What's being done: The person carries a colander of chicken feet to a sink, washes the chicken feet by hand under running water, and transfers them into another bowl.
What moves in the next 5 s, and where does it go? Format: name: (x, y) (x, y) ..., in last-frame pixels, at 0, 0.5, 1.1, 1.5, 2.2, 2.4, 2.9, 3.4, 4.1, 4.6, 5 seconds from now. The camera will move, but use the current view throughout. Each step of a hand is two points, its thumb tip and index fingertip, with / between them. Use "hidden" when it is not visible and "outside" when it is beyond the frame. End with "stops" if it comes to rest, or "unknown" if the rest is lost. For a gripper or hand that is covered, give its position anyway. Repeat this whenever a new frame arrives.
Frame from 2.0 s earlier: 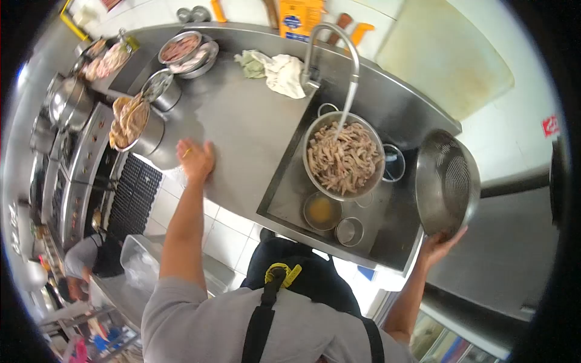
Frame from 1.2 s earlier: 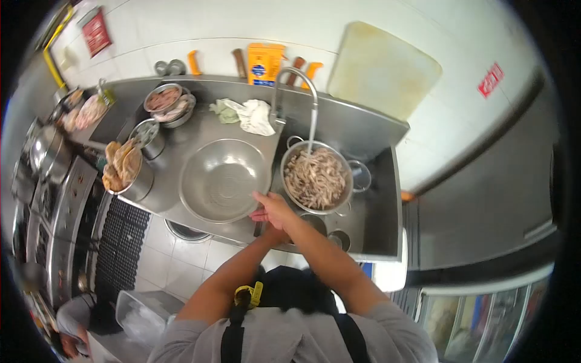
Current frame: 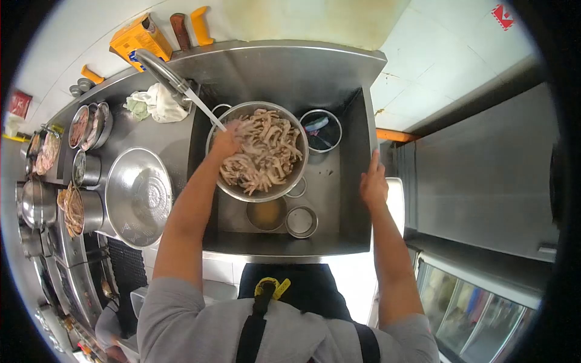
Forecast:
handful of chicken feet: hidden hidden hidden hidden (243, 129) (239, 123) (239, 120) (247, 120) (220, 99) (253, 111) (267, 111)
left hand: (242, 139)/(241, 124) (241, 120)/(242, 115) (245, 156)/(245, 145) (239, 133)/(239, 129) (217, 114)/(233, 109) (201, 117)/(218, 101) (218, 97)/(220, 87) (216, 100)/(227, 95) (260, 178)/(250, 152) (254, 167)/(250, 155) (213, 123)/(222, 126)
right hand: (365, 176)/(379, 151) (363, 177)/(376, 153) (365, 175)/(379, 152) (365, 174)/(378, 152) (246, 131)/(247, 113) (240, 116)/(237, 106) (216, 102)/(210, 101) (232, 101)/(229, 111) (184, 109)/(191, 99) (243, 90)/(218, 99) (245, 96)/(236, 94)

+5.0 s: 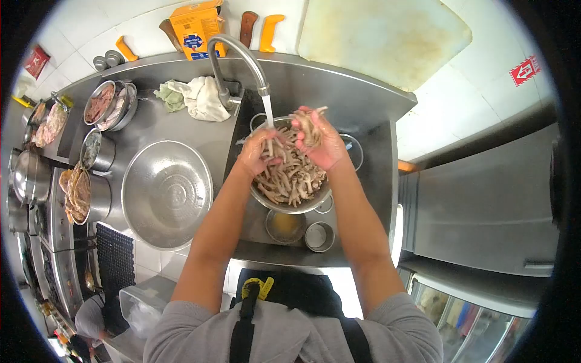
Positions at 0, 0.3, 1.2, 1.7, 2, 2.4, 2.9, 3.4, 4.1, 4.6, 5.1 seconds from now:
handful of chicken feet: (309, 128) (293, 129) (159, 200) (159, 200) (159, 200) (159, 200) (159, 200) (159, 200) (159, 200) (159, 200) hidden
handful of chicken feet: hidden hidden hidden (259, 145) (274, 124) (273, 133) (272, 124) (280, 129) (285, 142) (285, 149) (174, 173)
left hand: (272, 131)/(278, 136) (273, 113)/(277, 115) (240, 117)/(247, 108) (235, 135)/(235, 134) (241, 106)/(243, 109) (253, 108)/(260, 113) (255, 99)/(267, 97) (259, 104)/(269, 100) (269, 130)/(280, 117) (260, 138)/(279, 121) (165, 169)/(177, 150)
right hand: (317, 113)/(303, 109) (298, 121)/(307, 113) (219, 128)/(232, 112) (244, 133)/(249, 122) (290, 103)/(282, 107) (274, 110)/(279, 103) (266, 107)/(263, 104) (270, 98)/(265, 99) (316, 120)/(306, 112) (326, 136)/(314, 129) (228, 163)/(222, 160)

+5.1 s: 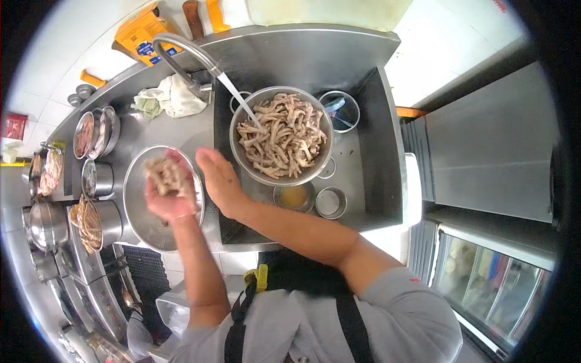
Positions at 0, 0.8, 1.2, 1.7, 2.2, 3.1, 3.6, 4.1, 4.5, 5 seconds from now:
handful of chicken feet: (167, 176) (162, 200) stops
handful of chicken feet: hidden hidden (289, 123) (288, 114) (262, 91) (248, 98) (173, 172) stops
handful of chicken feet: hidden hidden hidden hidden hidden hidden hidden (257, 132) (217, 131) (234, 106)
left hand: (149, 180)/(156, 157) (278, 135)/(268, 107) (284, 141)/(276, 109) (254, 111)/(264, 108) (223, 94)/(228, 91) (238, 100)/(235, 98) (175, 175)/(163, 164) (245, 130)/(247, 124) (217, 105)/(227, 96) (227, 105)/(231, 92)
right hand: (205, 157)/(200, 154) (304, 114)/(311, 108) (288, 124)/(293, 107) (279, 122)/(271, 103) (248, 96)/(247, 98) (272, 107)/(272, 98) (265, 154)/(281, 117) (268, 126)/(269, 118) (229, 102)/(226, 101) (254, 82)/(239, 87)

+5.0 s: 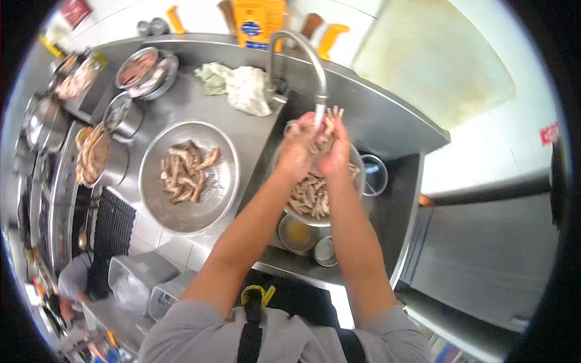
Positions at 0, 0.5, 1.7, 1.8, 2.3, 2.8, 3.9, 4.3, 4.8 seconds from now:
handful of chicken feet: (324, 134) (313, 148) (213, 200) (213, 200) (213, 200) (213, 200) (213, 200) (213, 200) hidden
handful of chicken feet: hidden hidden hidden hidden (316, 127) (309, 168) (311, 135) (310, 147) (210, 185)
left hand: (313, 129)/(317, 120) (314, 138)/(318, 124) (315, 153)/(316, 142) (322, 146)/(323, 138) (318, 111)/(324, 113) (302, 179)/(305, 163) (323, 139)/(323, 130) (304, 152)/(308, 140) (285, 172)/(286, 146)
right hand: (338, 122)/(323, 119) (325, 130)/(318, 122) (349, 179)/(352, 169) (349, 168)/(349, 160) (322, 116)/(322, 116) (315, 179)/(314, 167) (326, 126)/(317, 123) (341, 149)/(347, 142) (404, 208)/(420, 201)

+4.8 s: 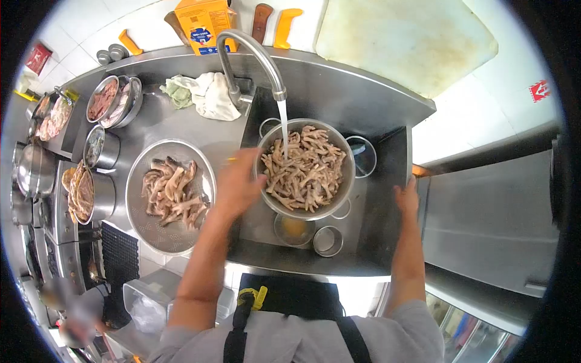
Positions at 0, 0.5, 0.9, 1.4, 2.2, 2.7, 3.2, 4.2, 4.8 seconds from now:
large handful of chicken feet: hidden hidden hidden hidden (290, 154) (289, 149) (290, 149) (279, 145) (295, 166)
left hand: (259, 178)/(255, 151) (299, 169)/(301, 146) (291, 157)/(286, 140) (300, 162)/(294, 157) (293, 158)/(281, 152) (286, 165)/(277, 142) (288, 153)/(291, 136) (257, 146)/(273, 126) (292, 168)/(295, 153)
right hand: (398, 186)/(414, 176) (400, 183)/(415, 172) (399, 184)/(414, 175) (401, 185)/(417, 176) (302, 142)/(283, 140) (297, 139)/(284, 137) (308, 139)/(302, 137) (310, 126)/(292, 120) (326, 144)/(311, 136)

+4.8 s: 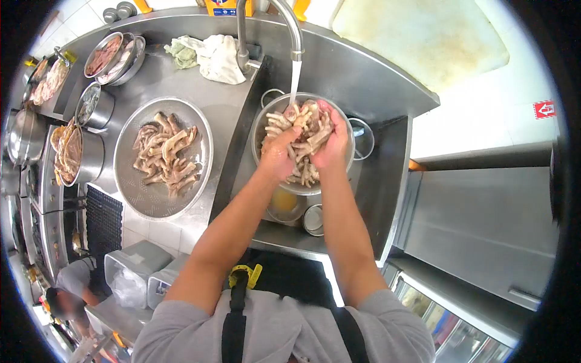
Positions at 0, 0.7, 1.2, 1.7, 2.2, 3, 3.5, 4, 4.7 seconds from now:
large handful of chicken feet: (300, 130) (303, 125) (283, 122) (166, 151) (167, 177) stops
left hand: (298, 129)/(302, 116) (306, 135)/(310, 116) (289, 146)/(284, 96) (154, 175)/(150, 137) (163, 187)/(160, 174) (218, 197)/(223, 200) (258, 211)/(259, 213) (191, 163)/(185, 162) (274, 210)/(282, 194)
right hand: (334, 112)/(319, 102) (343, 112)/(320, 98) (329, 110)/(308, 85) (190, 130)/(181, 108) (162, 140)/(167, 141) (211, 135)/(212, 134) (269, 131)/(271, 129) (290, 158)/(288, 155) (317, 168)/(315, 165)

